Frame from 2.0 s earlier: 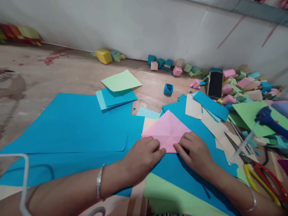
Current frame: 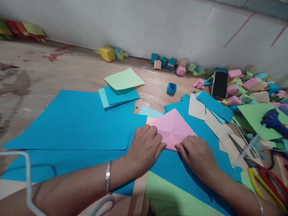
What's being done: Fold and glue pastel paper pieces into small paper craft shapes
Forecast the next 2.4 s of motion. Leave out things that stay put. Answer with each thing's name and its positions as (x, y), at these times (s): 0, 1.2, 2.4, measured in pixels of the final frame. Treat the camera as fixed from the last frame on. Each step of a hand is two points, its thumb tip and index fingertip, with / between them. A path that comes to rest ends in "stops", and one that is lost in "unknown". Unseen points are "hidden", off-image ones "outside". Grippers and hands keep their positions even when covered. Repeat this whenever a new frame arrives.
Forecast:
left hand: (166, 143)/(158, 144) (164, 142)/(158, 143) (163, 144)/(171, 143)
right hand: (177, 144)/(185, 152) (179, 144)/(185, 152) (182, 150)/(180, 149)

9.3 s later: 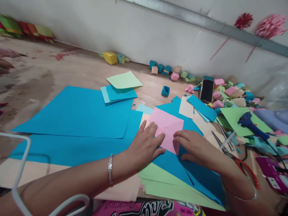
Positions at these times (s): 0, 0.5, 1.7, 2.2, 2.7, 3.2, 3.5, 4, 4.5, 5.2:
pink paper sheet: (165, 129) (167, 131) (166, 129) (166, 130) (165, 128) (164, 127) (163, 125) stops
left hand: (164, 151)/(162, 138) (161, 140)/(159, 137) (155, 139)/(158, 137) (158, 142)/(157, 138) (161, 146)/(159, 137) (161, 145)/(159, 138) (159, 139)/(158, 138) (157, 137)/(158, 138) (158, 139)/(158, 138) (161, 140)/(162, 141)
right hand: (183, 153)/(176, 146) (176, 154)/(171, 152) (176, 144)/(176, 149) (174, 154)/(169, 149) (172, 152)/(170, 153) (175, 143)/(171, 143) (172, 137)/(178, 142) (169, 135)/(176, 142) stops

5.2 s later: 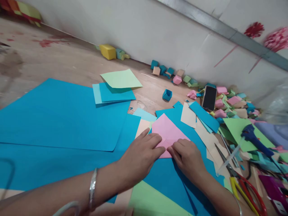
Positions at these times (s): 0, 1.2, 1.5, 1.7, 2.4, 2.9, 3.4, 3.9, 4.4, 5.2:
pink paper sheet: (166, 135) (166, 135) (167, 135) (167, 135) (169, 136) (169, 135) (169, 136) (170, 139) (174, 138) (167, 143)
left hand: (161, 154)/(162, 155) (163, 153)/(167, 150) (163, 153)/(169, 149) (163, 153)/(169, 149) (164, 154)/(170, 149) (168, 155)/(168, 150) (160, 153)/(172, 146) (154, 153)/(170, 147) (159, 154)/(164, 155) (162, 168)/(167, 163)
right hand: (170, 147)/(177, 156) (172, 150)/(179, 154) (173, 150)/(180, 154) (181, 152)/(185, 155) (187, 162)/(181, 167) (181, 163)/(173, 164) (174, 167)/(163, 161) (191, 149)/(179, 147) (189, 142)/(182, 137) (185, 156)/(180, 159)

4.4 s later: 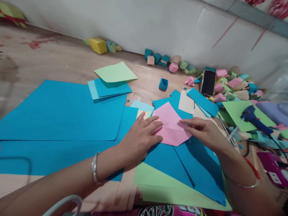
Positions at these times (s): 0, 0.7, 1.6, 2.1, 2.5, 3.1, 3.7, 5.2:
pink paper sheet: (171, 125) (164, 129) (164, 131) stops
left hand: (156, 140)/(162, 141) (160, 151)/(165, 147) (159, 159)/(166, 151) (157, 157)/(164, 152) (156, 158)/(163, 153) (156, 160)/(163, 154) (155, 160)/(162, 155) (145, 161)/(160, 149)
right hand: (184, 127)/(179, 123) (181, 139)/(177, 143) (177, 148)/(171, 151) (175, 148)/(172, 152) (175, 156)/(168, 156) (177, 152)/(169, 156) (181, 154)/(163, 145) (181, 153)/(162, 145)

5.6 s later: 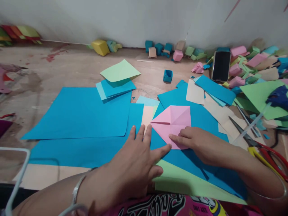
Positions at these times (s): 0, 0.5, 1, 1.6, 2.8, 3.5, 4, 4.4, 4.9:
left hand: (163, 168)/(171, 145) (165, 168)/(170, 146) (166, 171)/(169, 147) (166, 165)/(170, 147) (170, 170)/(173, 143) (168, 168)/(174, 144) stops
right hand: (190, 145)/(170, 138) (187, 139)/(184, 141) (179, 128)/(177, 128) (173, 126)/(169, 123) (182, 127)/(187, 130) (181, 127)/(187, 129) (182, 128)/(194, 126) (194, 119)/(209, 121) (188, 125)/(193, 126)

